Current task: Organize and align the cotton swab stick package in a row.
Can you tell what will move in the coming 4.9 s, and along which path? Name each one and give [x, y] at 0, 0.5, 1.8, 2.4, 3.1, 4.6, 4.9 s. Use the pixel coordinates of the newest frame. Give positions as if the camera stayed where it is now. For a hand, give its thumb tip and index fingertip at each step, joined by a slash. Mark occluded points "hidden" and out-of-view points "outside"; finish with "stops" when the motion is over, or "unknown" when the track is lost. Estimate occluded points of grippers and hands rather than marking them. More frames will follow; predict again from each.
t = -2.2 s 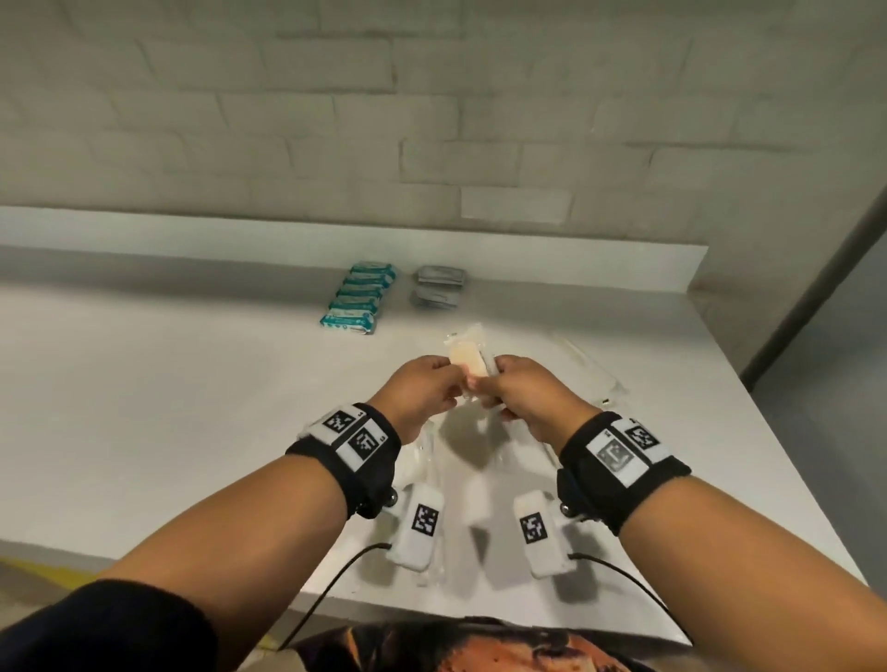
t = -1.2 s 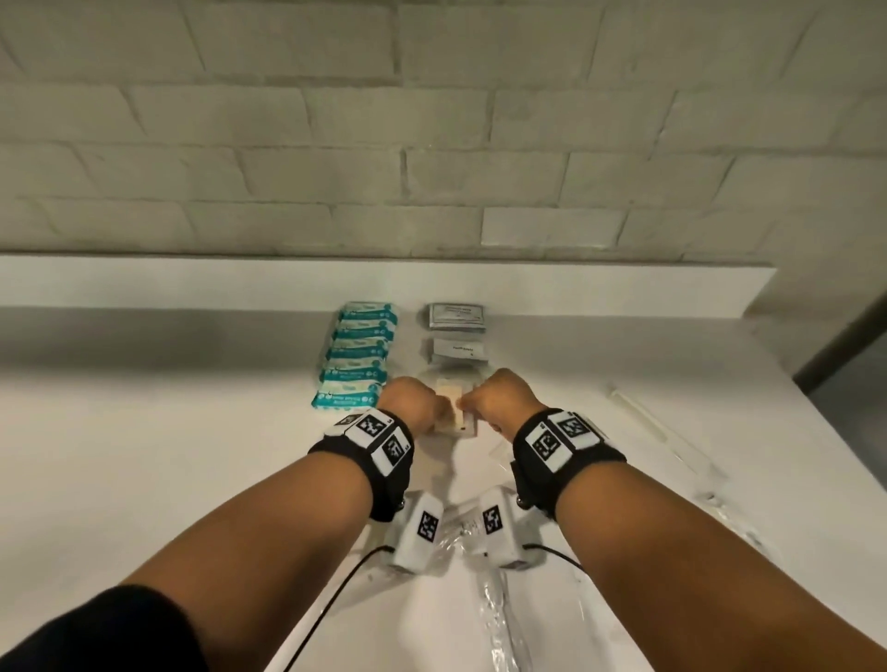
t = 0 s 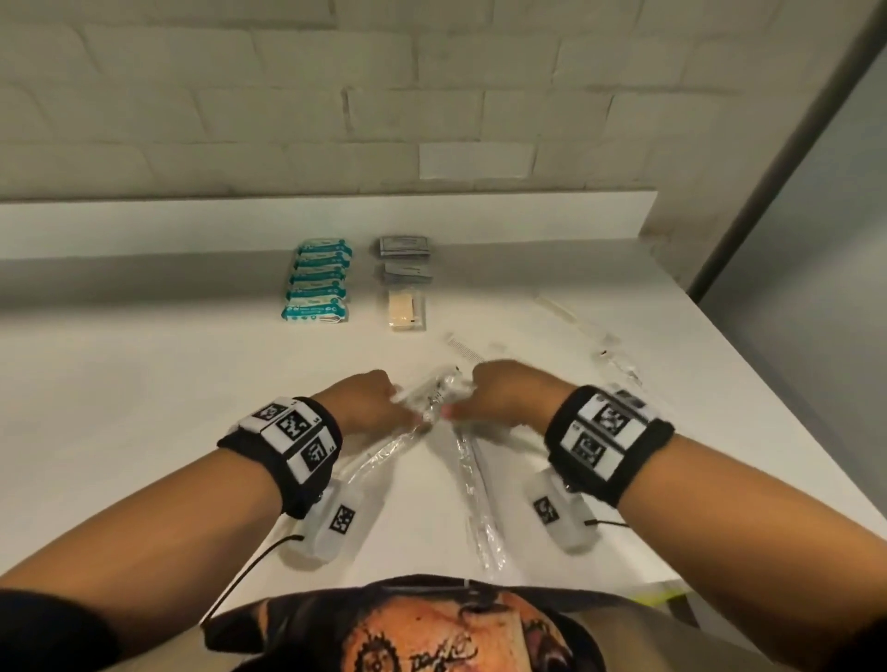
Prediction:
clear-wrapped swab stick: hidden hidden hidden [530, 258] [538, 261] [522, 255] [506, 245]
left hand: [418, 417]/[397, 413] [463, 381]/[448, 379] [537, 252]/[507, 270] [508, 307]/[468, 281] [500, 314]/[496, 304] [497, 313]/[495, 295] [490, 314]/[486, 284]
right hand: [447, 410]/[473, 411] [563, 387]/[567, 359] [567, 278]/[567, 256] [526, 318]/[512, 284] [541, 310]/[547, 309] [526, 293]/[517, 281] [510, 296]/[497, 284]

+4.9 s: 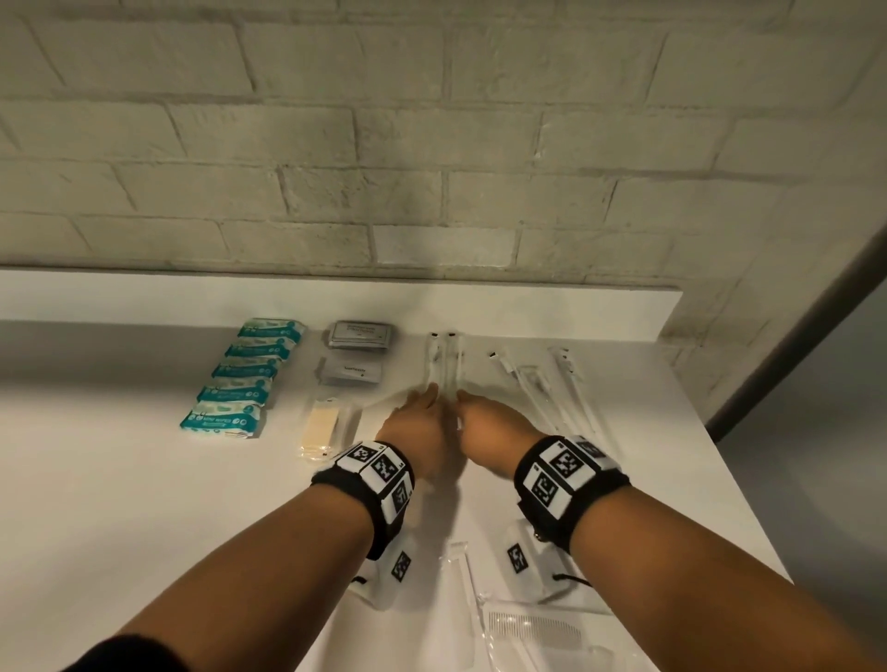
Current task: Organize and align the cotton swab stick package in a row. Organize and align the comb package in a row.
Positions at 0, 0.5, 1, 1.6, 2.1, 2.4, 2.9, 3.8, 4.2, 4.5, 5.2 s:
clear-wrapped swab stick: [509, 377] [495, 360] [455, 373] stops
clear-wrapped swab stick: hidden hidden [483, 390] [470, 374] stops
clear-wrapped swab stick: [539, 396] hidden hidden [554, 415] [488, 372] stops
clear-wrapped swab stick: [579, 395] [579, 395] [579, 395] [579, 395] [579, 395] [570, 359] [562, 391] [504, 379] stops
left hand: [438, 441]/[444, 396] [441, 410]/[444, 388] [447, 414]/[455, 381] [474, 417]/[484, 397] [478, 422]/[484, 388] [499, 424]/[508, 387] [505, 439]/[512, 408] [498, 437]/[495, 389] [496, 575]/[501, 539] [465, 660]/[455, 599] outside/[544, 634]
right hand: [462, 426]/[454, 401] [500, 392]/[498, 384] [497, 384]/[493, 385] [561, 433]/[570, 434] [502, 378]/[499, 382] [568, 366]/[574, 366] [575, 384]/[572, 384] [511, 394]/[513, 366] [563, 495]/[555, 475] [541, 665]/[545, 615] [618, 649]/[622, 616]

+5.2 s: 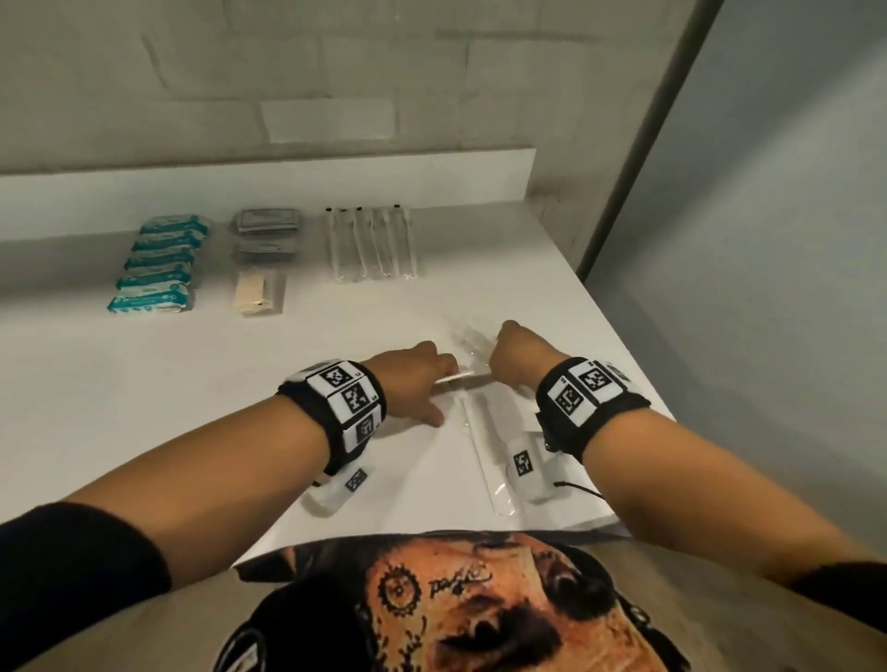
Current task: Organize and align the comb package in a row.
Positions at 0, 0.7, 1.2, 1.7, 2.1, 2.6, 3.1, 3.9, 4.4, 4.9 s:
clear-wrapped white comb: hidden hidden hidden [528, 271] [522, 232] [480, 233] [467, 229] [468, 217] [464, 209] [464, 209]
clear-wrapped white comb: hidden hidden hidden [523, 335] [523, 335] [523, 335] [523, 335] [542, 296] [518, 243] [506, 218]
left hand: [444, 417]/[453, 374] [403, 400]/[407, 368] [443, 316]/[422, 284] [472, 260]/[464, 275] [479, 231]/[488, 224] [466, 275]/[463, 274] [457, 269]/[454, 268] [467, 254]/[470, 233] [483, 269]/[476, 253] [482, 264]/[477, 256]
right hand: [500, 365]/[503, 354] [476, 408]/[479, 387] [479, 266]/[489, 243] [534, 253]/[545, 249] [532, 243]/[528, 244] [503, 267]/[483, 241] [479, 266]/[468, 238] [530, 289]/[510, 263] [512, 260]/[489, 227] [499, 237]/[487, 216]

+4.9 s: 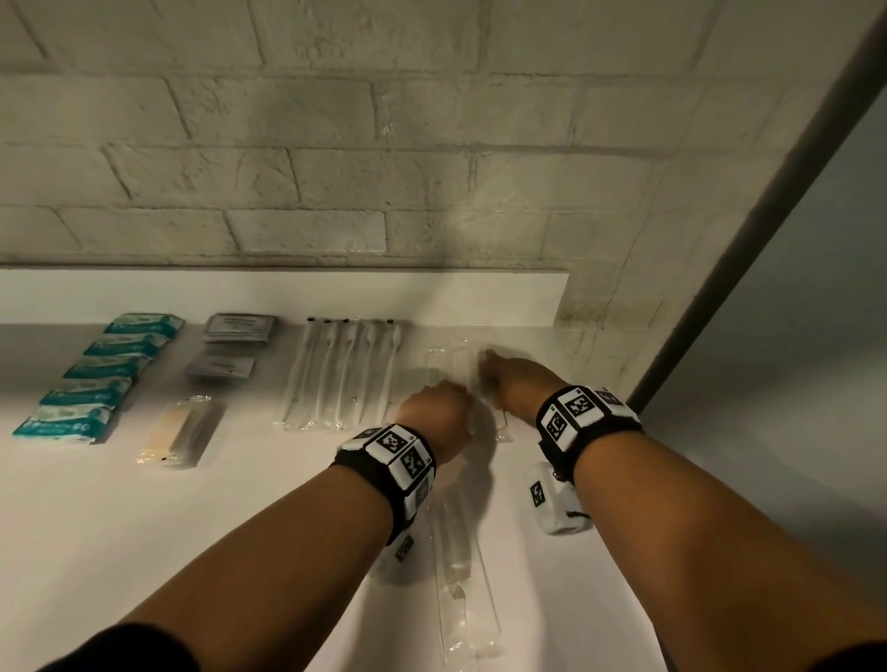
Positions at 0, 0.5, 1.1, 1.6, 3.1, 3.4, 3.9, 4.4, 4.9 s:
clear-wrapped white comb: [491, 392] [466, 370] [472, 364] stops
clear-wrapped white comb: [475, 585] [475, 585] [475, 585] [479, 591] [524, 374] stops
clear-wrapped white comb: [452, 599] [452, 599] [452, 599] [452, 599] [458, 602] [500, 532] [566, 471] [556, 389] [549, 382]
left hand: [467, 427]/[467, 408] [429, 418]/[430, 405] [432, 404]/[445, 369] [444, 418]/[464, 397] [468, 413]/[490, 399] [466, 413]/[495, 395] [463, 405]/[499, 392] [518, 415]/[518, 413] [520, 410]/[519, 402]
right hand: [500, 388]/[492, 353] [464, 428]/[449, 392] [496, 417]/[491, 384] [434, 552]/[464, 513] [430, 533]/[466, 494] [488, 508]/[501, 474] [544, 431]/[536, 419] [555, 424]/[557, 389] [560, 407]/[560, 381]

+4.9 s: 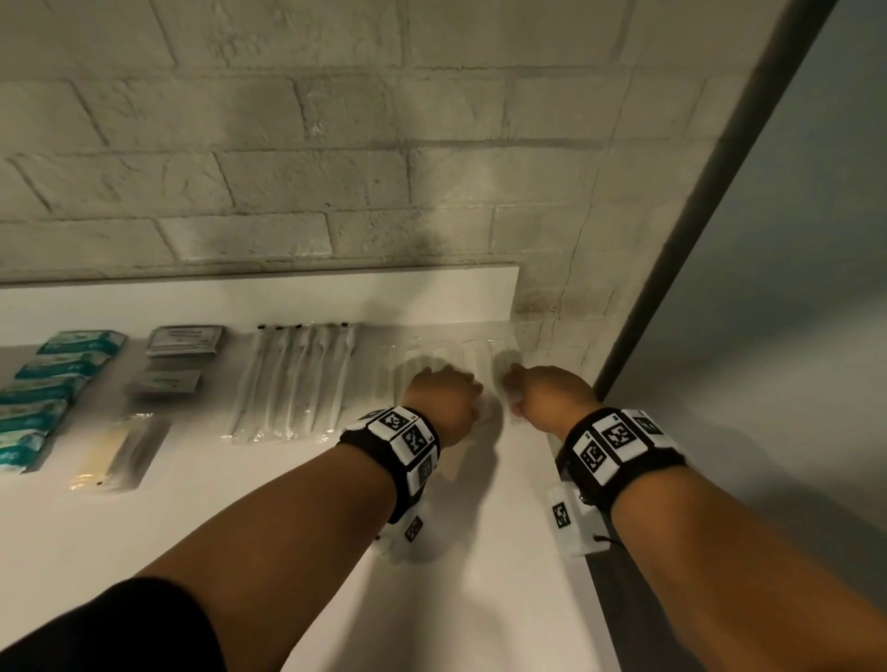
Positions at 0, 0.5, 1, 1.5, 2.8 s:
clear-wrapped white comb: [428, 356] [428, 356] [419, 371] [412, 373] [433, 369]
left hand: [474, 407]/[474, 399] [459, 401]/[463, 380] [383, 415]/[388, 387] [367, 427]/[378, 396] [451, 436]/[485, 399]
right hand: [516, 401]/[516, 375] [509, 395]/[482, 376] [447, 418]/[416, 392] [430, 436]/[397, 412] [529, 417]/[514, 392]

